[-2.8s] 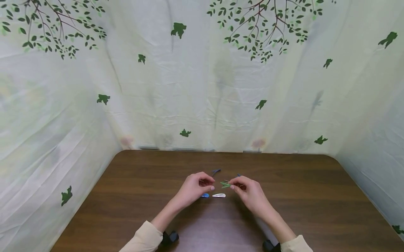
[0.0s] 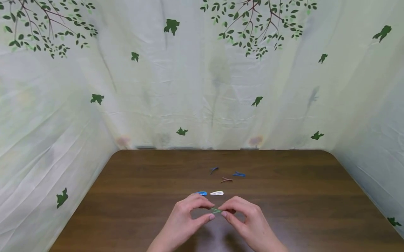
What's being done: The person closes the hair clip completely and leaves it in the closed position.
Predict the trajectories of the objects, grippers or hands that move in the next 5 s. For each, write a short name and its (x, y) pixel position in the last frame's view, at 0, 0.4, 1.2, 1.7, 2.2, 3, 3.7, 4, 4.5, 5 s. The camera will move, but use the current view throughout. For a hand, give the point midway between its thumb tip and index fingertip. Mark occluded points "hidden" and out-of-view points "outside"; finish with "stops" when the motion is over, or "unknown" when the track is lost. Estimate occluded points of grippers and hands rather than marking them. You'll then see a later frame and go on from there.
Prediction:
green hair clip: (217, 211) (216, 211) (214, 217) (214, 215) (214, 212) (215, 209) (215, 210) (218, 211) (224, 205) (230, 195)
left hand: (209, 213) (208, 213) (204, 223) (203, 219) (206, 215) (204, 211) (205, 212) (207, 212) (213, 206) (219, 195)
right hand: (214, 213) (213, 214) (211, 218) (211, 216) (211, 213) (212, 211) (211, 214) (214, 213) (221, 207) (227, 198)

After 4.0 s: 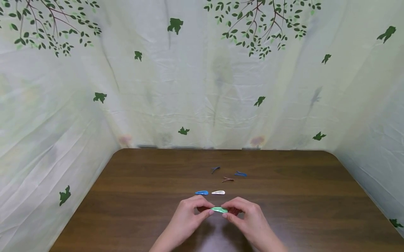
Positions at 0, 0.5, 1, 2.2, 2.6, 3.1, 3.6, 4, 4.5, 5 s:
green hair clip: (220, 210) (226, 204) (232, 194) (238, 189) (238, 190) stops
left hand: (209, 211) (215, 205) (221, 195) (227, 190) (226, 191) (226, 193) (226, 193) (220, 184) (216, 180) (214, 180)
right hand: (216, 212) (223, 206) (229, 197) (234, 190) (234, 191) (233, 193) (233, 192) (232, 186) (228, 181) (224, 180)

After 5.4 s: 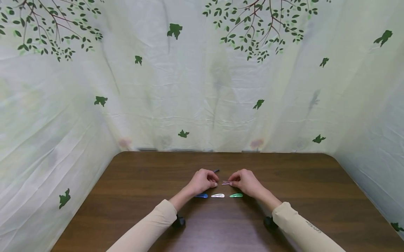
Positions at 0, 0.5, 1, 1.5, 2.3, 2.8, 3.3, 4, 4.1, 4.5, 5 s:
pink hair clip: (227, 183) (227, 182) (227, 181) (227, 186) (226, 200) (224, 205) (220, 210) (216, 214) stops
left hand: (212, 182) (210, 181) (210, 182) (207, 187) (206, 204) (205, 207) (210, 214) (208, 216) (207, 217) (205, 217) (203, 219)
right hand: (223, 183) (223, 182) (223, 182) (224, 186) (225, 200) (221, 205) (218, 211) (214, 216) stops

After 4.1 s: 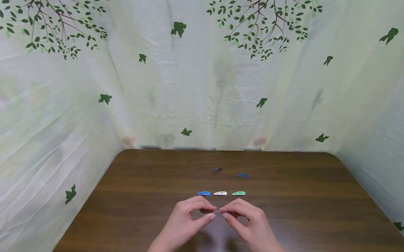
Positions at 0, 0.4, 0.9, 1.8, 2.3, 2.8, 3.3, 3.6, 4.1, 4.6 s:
pink hair clip: (218, 211) (218, 211) (218, 213) (217, 211) (218, 211) (214, 212) (206, 206) (203, 204) stops
left hand: (210, 213) (209, 214) (206, 215) (208, 210) (207, 211) (203, 214) (196, 207) (193, 206) stops
right hand: (216, 213) (216, 213) (219, 213) (216, 210) (214, 212) (209, 213) (202, 208) (200, 206) stops

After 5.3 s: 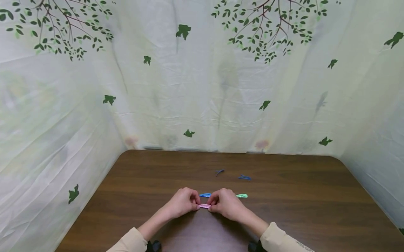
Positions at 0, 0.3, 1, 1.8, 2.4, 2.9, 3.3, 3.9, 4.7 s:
left hand: (193, 206) (192, 204) (199, 182) (205, 175) (206, 173) (206, 173) (206, 173) (204, 173) (203, 177)
right hand: (203, 207) (204, 205) (214, 185) (219, 171) (217, 170) (215, 172) (217, 173) (216, 172) (219, 176)

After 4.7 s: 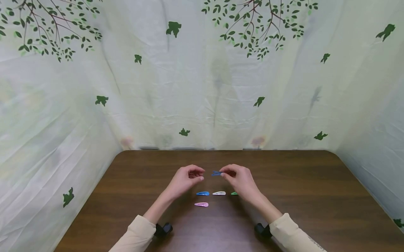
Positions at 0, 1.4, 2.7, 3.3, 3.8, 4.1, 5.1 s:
blue hair clip: (217, 173) (219, 193) (214, 207) (211, 209) stops
left hand: (199, 175) (197, 199) (203, 208) stops
right hand: (214, 174) (218, 195) (213, 207) (210, 211) (207, 212) (210, 210) (211, 207)

